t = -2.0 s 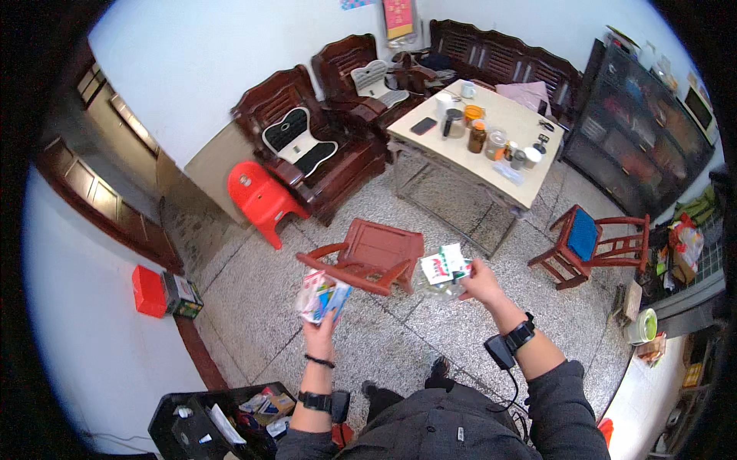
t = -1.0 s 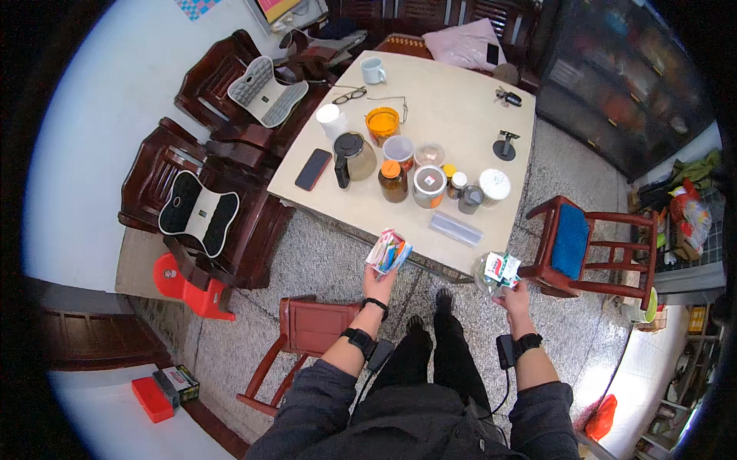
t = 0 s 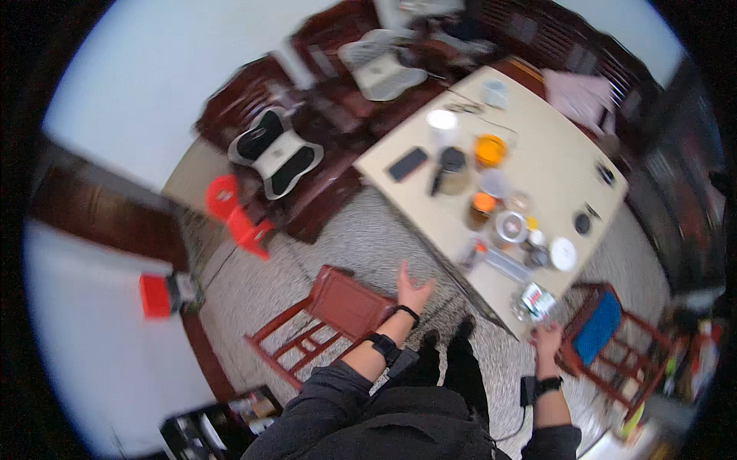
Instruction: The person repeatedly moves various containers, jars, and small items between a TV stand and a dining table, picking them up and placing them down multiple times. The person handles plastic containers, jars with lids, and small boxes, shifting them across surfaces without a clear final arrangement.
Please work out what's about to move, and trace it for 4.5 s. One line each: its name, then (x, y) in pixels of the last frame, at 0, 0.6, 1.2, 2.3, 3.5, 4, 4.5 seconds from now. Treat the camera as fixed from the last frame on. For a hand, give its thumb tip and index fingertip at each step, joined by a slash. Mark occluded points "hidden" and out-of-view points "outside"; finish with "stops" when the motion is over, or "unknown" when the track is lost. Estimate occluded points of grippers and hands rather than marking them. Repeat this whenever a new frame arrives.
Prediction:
small white bottle with purple label: hidden (181, 416) (181, 416) (174, 415) (509, 347) (498, 279) (501, 257)
left hand: (434, 282)/(405, 261) (275, 426)/(267, 423) outside outside (247, 393)/(247, 388) (240, 364)/(241, 358) (268, 392)/(268, 386)
right hand: (537, 322)/(545, 322) (303, 328)/(308, 329) (195, 430)/(197, 428) (180, 413)/(176, 412) (508, 342)/(522, 331) (498, 278)/(508, 267) (501, 259)/(510, 244)

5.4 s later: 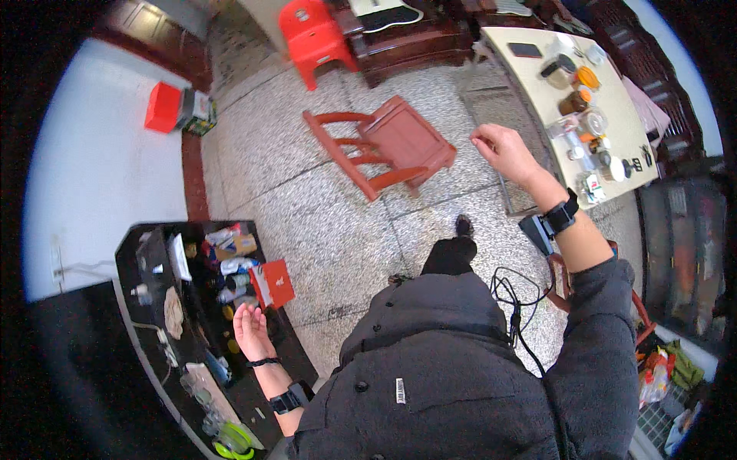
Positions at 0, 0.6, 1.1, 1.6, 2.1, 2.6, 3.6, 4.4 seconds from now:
small blue and white tube: (158, 266) (158, 266) (158, 266) (158, 266) (158, 266) (158, 266) (139, 274) (142, 324)
small white bottle with narrow cap: (139, 290) (139, 290) (139, 290) (139, 290) (139, 290) (139, 290) (139, 290) (179, 325)
left hand: (243, 311)/(242, 304) (229, 361)/(229, 358) (213, 385)/(214, 382) (190, 373)/(190, 371) (192, 371)/(193, 370) (185, 354)/(187, 353) (191, 347)/(193, 346) (162, 321)/(162, 326)
right hand: (477, 141)/(477, 138) (197, 223)/(198, 220) (165, 276)/(167, 273) (151, 274)/(152, 270) (150, 274)/(153, 274) (157, 233)/(160, 233) (148, 275)/(145, 270) (153, 326)/(153, 329)

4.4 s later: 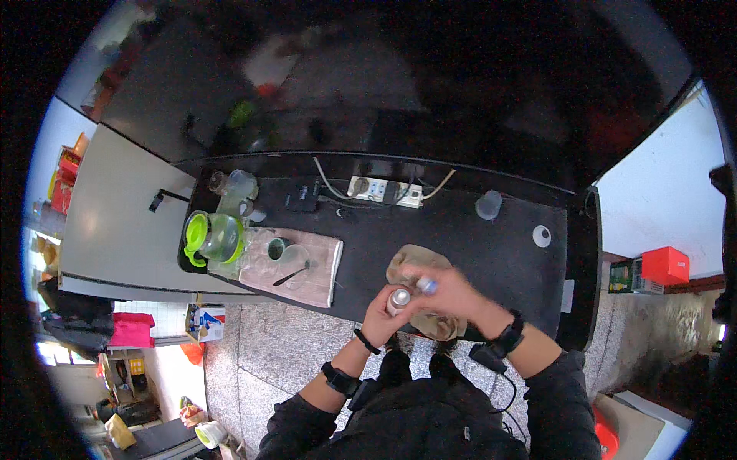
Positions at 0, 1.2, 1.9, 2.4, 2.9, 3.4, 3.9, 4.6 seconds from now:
small blue and white tube: (427, 285) (530, 386) outside outside outside outside outside outside
small white bottle with narrow cap: (398, 300) (404, 289) outside outside outside outside stops
small clear plastic cup: (488, 205) (539, 349) outside outside outside outside stops
left hand: (413, 311)/(406, 287) (419, 319)/(423, 305) outside outside outside outside outside outside
right hand: (410, 299)/(409, 272) (553, 367)/(543, 348) outside outside outside outside outside outside

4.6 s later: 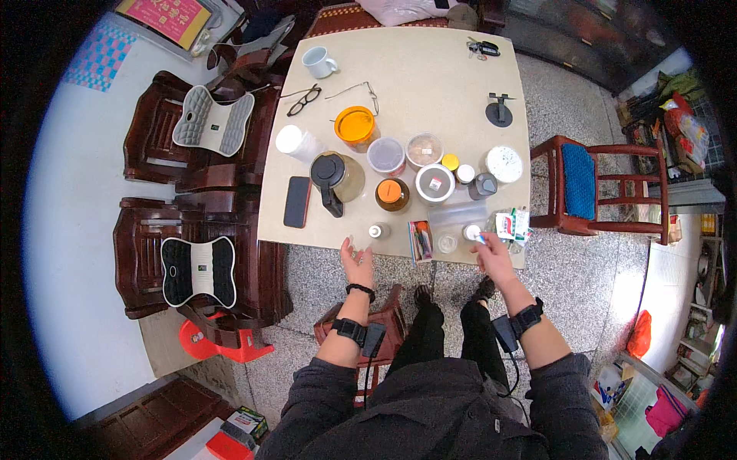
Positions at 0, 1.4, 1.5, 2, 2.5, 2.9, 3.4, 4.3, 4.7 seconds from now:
left hand: (371, 250)/(346, 239) (389, 459)/(383, 458) outside outside outside outside outside outside outside
right hand: (476, 248)/(480, 234) (400, 351)/(396, 343) (381, 397)/(379, 394) outside outside outside outside outside outside

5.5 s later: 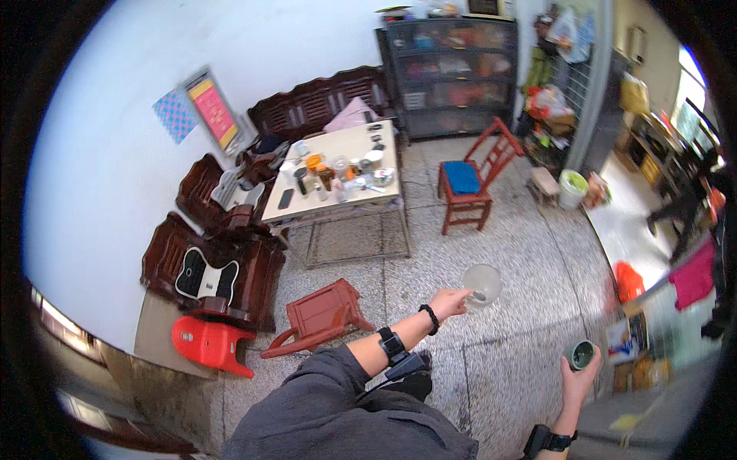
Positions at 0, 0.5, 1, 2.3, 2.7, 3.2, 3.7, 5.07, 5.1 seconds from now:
clear plastic cup with spoon: (481, 284) (383, 181) (361, 139) (350, 152) (350, 145) (350, 145) hidden hidden hidden
green ceramic cup: (580, 355) (478, 179) (420, 126) (364, 145) (366, 146) hidden hidden hidden hidden
left hand: (470, 291)/(464, 302) (379, 193)/(380, 203) (359, 152)/(363, 157) (355, 164)/(359, 168) (355, 157)/(353, 164) (342, 174)/(338, 180) (497, 296)/(495, 305) outside outside
right hand: (567, 362)/(596, 345) (473, 189)/(485, 167) (418, 133)/(421, 119) (368, 146)/(360, 140) (372, 146)/(365, 139) (351, 122)/(346, 121) (380, 204)/(373, 211) outside outside

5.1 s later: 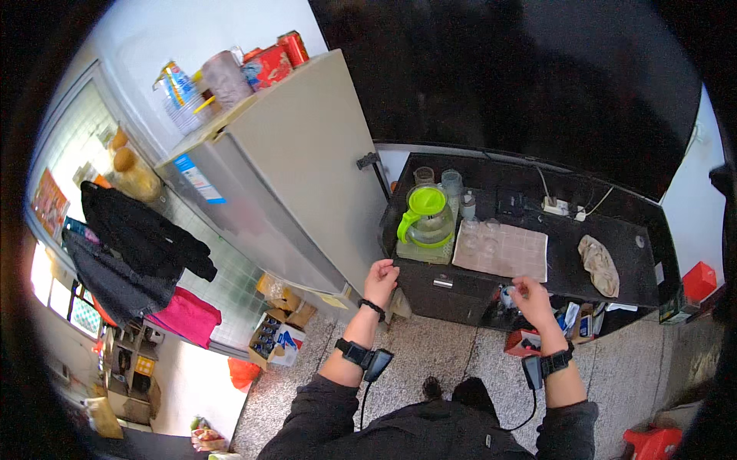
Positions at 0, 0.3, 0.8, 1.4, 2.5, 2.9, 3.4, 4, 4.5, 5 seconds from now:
clear pitcher with green lid: (427, 217) (427, 217) (427, 216) (428, 215) (428, 214) (422, 218) (412, 220) (417, 226) (418, 226) (438, 244)
small clear glass: hidden hidden (471, 242) (471, 242) (471, 242) (471, 242) (471, 242) (469, 244) (500, 248) (572, 369)
left hand: (396, 269)/(391, 261) (398, 253)/(391, 249) (410, 238)/(394, 234) (419, 235)/(415, 238) (419, 236)/(414, 237) (412, 245)/(408, 243) (402, 251)/(399, 248) (405, 256)/(401, 252) (406, 254)/(403, 250) (411, 262)/(410, 255)
right hand: (512, 294)/(518, 285) (488, 255)/(493, 235) (467, 258)/(477, 241) (472, 268)/(481, 248) (494, 263)/(501, 245) (486, 269)/(489, 247) (464, 260)/(479, 242) (465, 263)/(468, 243) (487, 258)/(504, 249) (553, 364)/(576, 367)

